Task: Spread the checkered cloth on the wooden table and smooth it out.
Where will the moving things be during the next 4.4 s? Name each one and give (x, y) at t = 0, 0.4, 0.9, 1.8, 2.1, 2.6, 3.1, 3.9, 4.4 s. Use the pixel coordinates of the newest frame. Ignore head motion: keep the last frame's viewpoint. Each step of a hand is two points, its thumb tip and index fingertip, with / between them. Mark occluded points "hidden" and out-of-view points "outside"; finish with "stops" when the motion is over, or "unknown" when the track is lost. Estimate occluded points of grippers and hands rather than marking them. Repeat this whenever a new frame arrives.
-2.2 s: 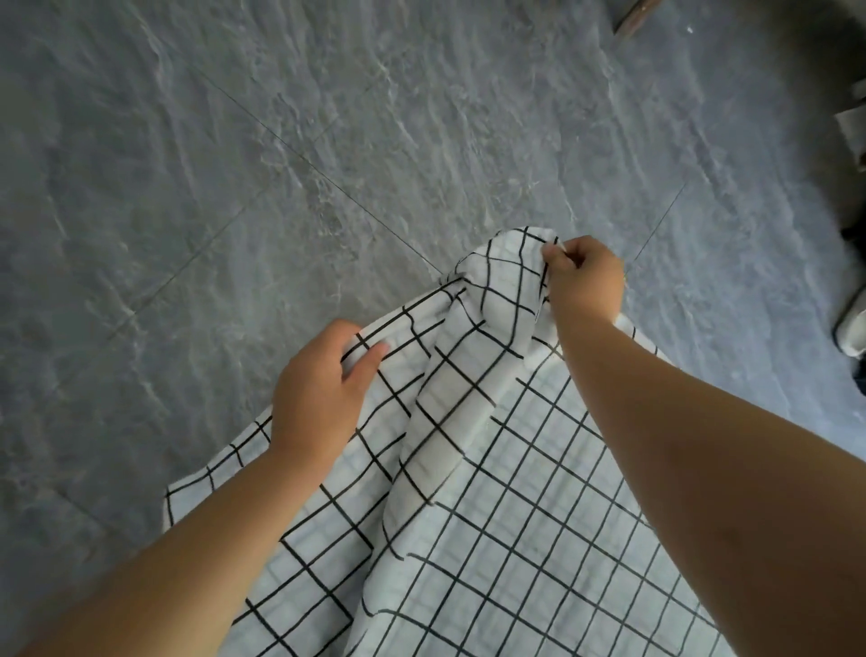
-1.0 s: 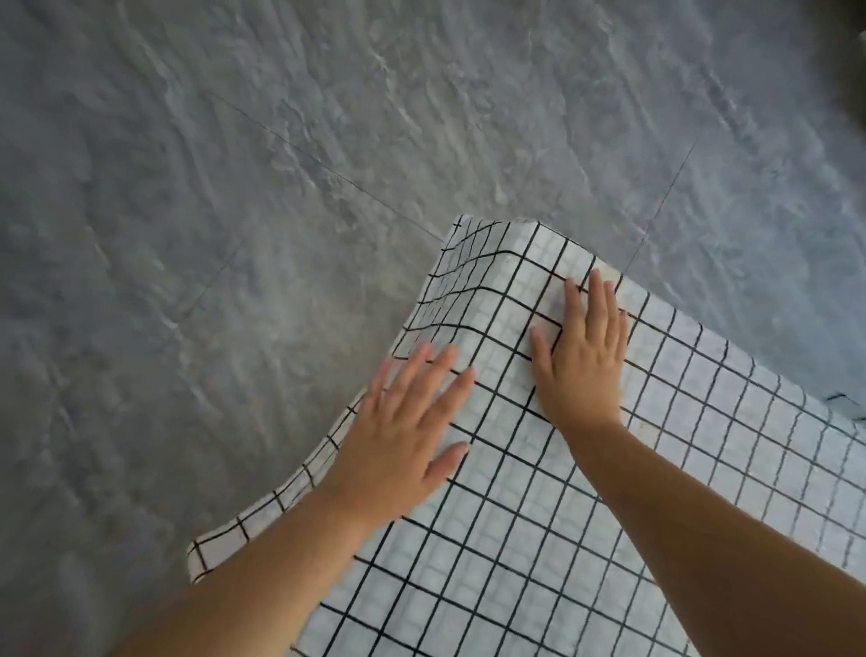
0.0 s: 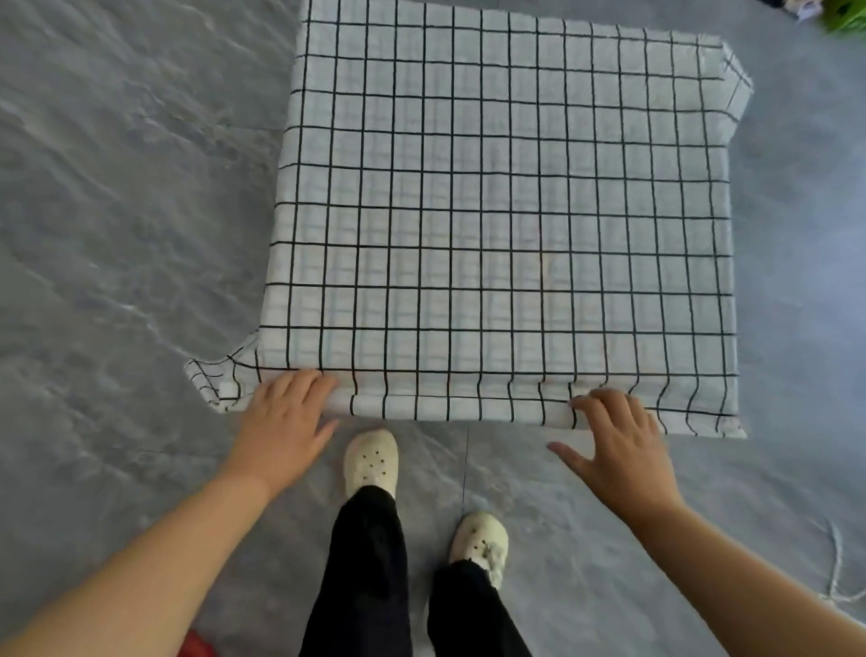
white checkered cloth: (501, 217) (506, 249) (507, 254) (394, 242) (368, 251) (406, 237) (511, 221) (570, 232) (586, 223)
left hand: (338, 416)/(331, 385) (286, 443)/(306, 424) (267, 429)/(253, 409) (220, 396)/(222, 395) (201, 419)/(212, 409) (181, 373)/(152, 383) (431, 396)/(448, 337) (680, 414)/(715, 358) (686, 409)/(722, 364)
right hand: (555, 443)/(577, 407) (608, 449)/(595, 430) (572, 456)/(567, 430) (276, 381)/(260, 360) (271, 380)/(249, 359) (325, 362)/(330, 308) (589, 357)/(600, 324) (707, 412)/(696, 415) (710, 441)/(696, 438)

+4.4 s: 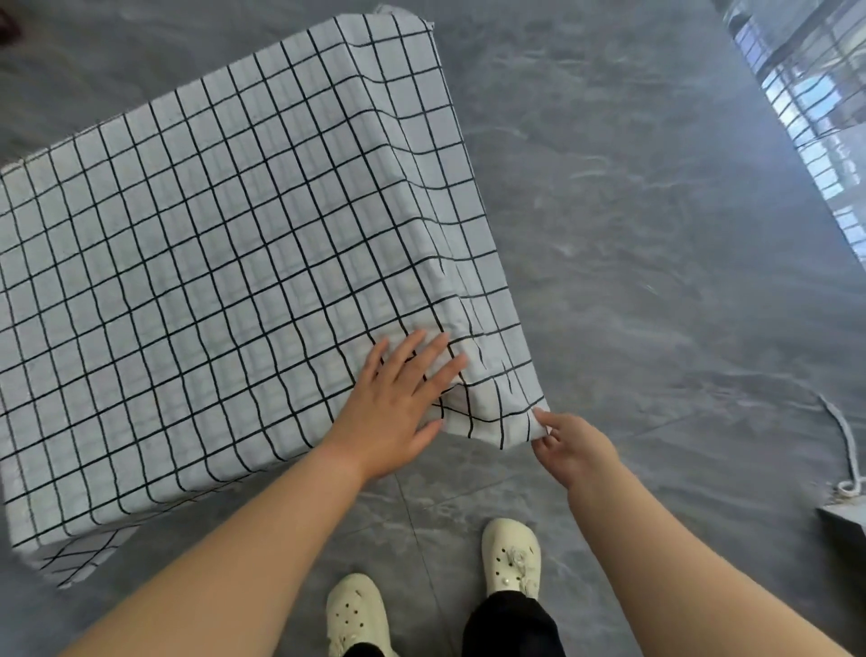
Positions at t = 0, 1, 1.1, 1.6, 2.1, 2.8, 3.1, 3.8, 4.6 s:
white checkered cloth: (244, 284) (205, 284) (206, 273) (222, 235) (223, 237) (211, 254) (245, 261) (244, 275) (192, 286)
left hand: (442, 414)/(457, 351) (304, 168)/(307, 142) (312, 147)/(313, 124) (332, 42)/(324, 32) (337, 45)/(329, 36) (326, 78)/(298, 51) (172, 191)/(120, 181) (24, 362)/(9, 340) (0, 221)/outside
right hand: (528, 417)/(532, 411) (370, 118)/(376, 109) (367, 96)/(364, 91) (389, 51)/(357, 2) (381, 47)/(388, 61) (386, 45)/(366, 18) (291, 120)/(276, 83) (230, 259)/(244, 219) (55, 218)/(39, 179)

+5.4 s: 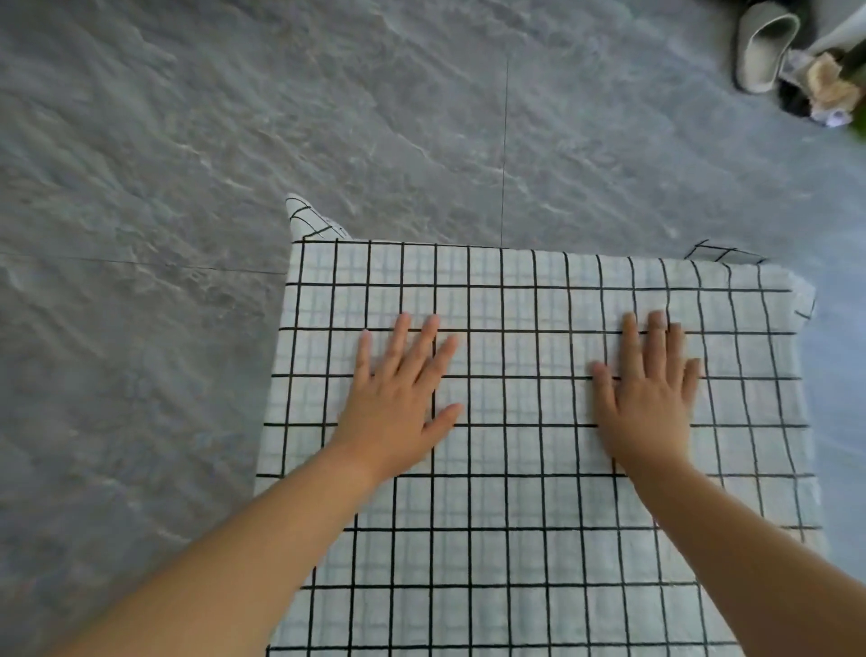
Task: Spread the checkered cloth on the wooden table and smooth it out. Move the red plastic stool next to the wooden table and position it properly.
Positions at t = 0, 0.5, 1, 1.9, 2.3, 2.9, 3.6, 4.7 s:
white checkered cloth: (528, 454) (577, 471) stops
left hand: (456, 399)/(447, 333) (756, 583)/(706, 428) unknown
right hand: (599, 361)/(634, 313) outside unknown

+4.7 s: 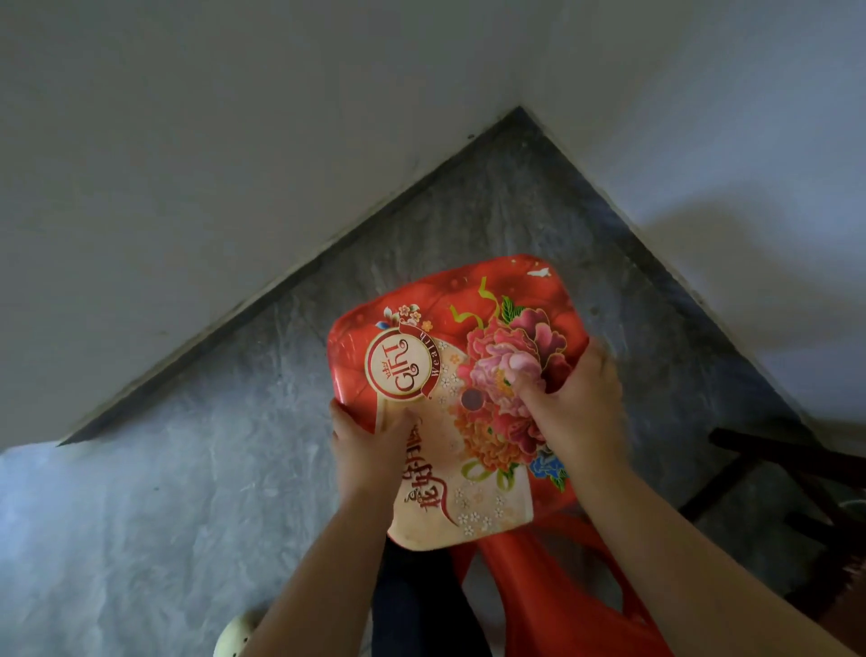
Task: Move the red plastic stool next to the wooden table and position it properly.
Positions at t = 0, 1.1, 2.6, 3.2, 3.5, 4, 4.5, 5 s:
red stool with floral seat: (463, 400) outside outside hidden hidden hidden hidden hidden
plain red plastic stool: (568, 603) (568, 603) (568, 603) (568, 603) (568, 603) (568, 603) (521, 571) (517, 568)
left hand: (417, 406)/(357, 393) outside outside outside outside outside outside outside
right hand: (508, 366)/(590, 333) outside outside outside outside outside outside outside

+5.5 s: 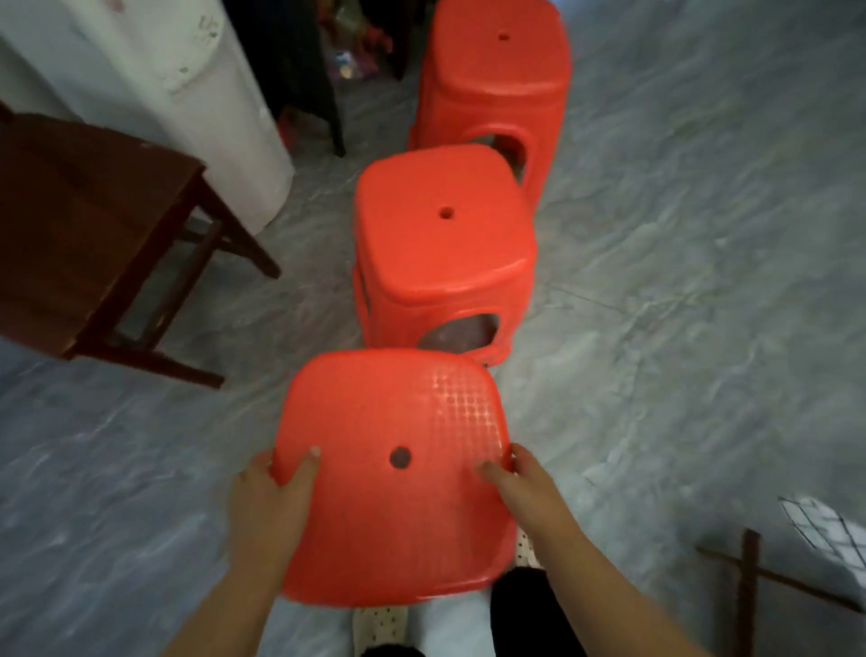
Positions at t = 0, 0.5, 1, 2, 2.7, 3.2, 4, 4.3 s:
plain red plastic stool: (399, 467) (579, 569) outside (593, 548) stops
plain red plastic stool: (444, 230) (444, 230) (444, 230) (444, 230) (444, 251) (510, 273) (862, 437) (863, 473)
left hand: (315, 442)/(291, 458) (651, 570)/(577, 519) outside (641, 361)/(622, 313) (407, 215)/(355, 204) (514, 191)/(470, 174) outside outside
right hand: (477, 459)/(487, 450) outside outside (720, 417)/(742, 421) (486, 204)/(521, 195) (606, 212)/(618, 230) outside outside

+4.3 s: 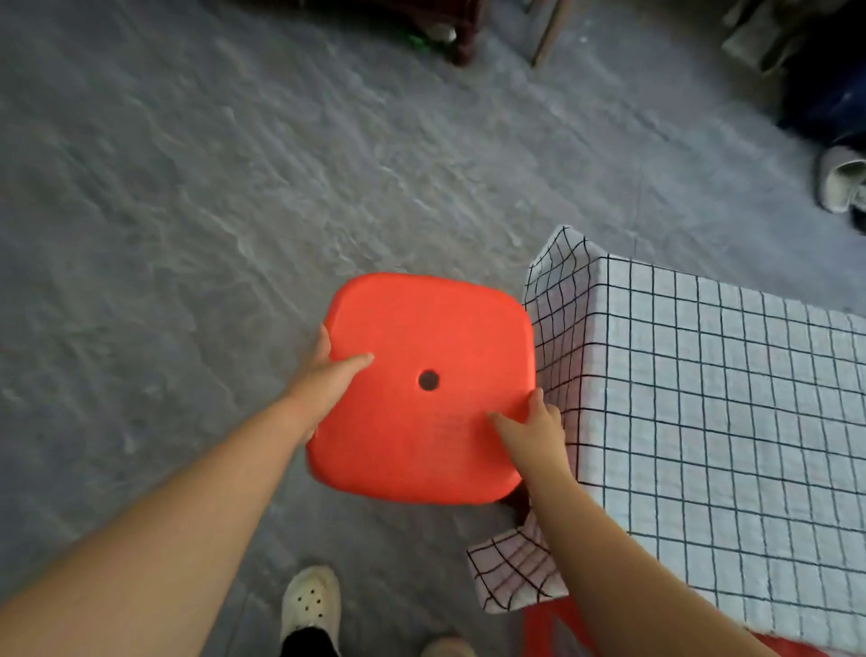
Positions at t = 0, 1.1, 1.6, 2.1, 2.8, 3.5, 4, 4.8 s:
plain red plastic stool: (428, 386) (363, 366) stops
left hand: (372, 348)/(326, 325) outside outside outside unknown
right hand: (486, 407)/(532, 386) (64, 562)/(114, 488) outside outside outside unknown

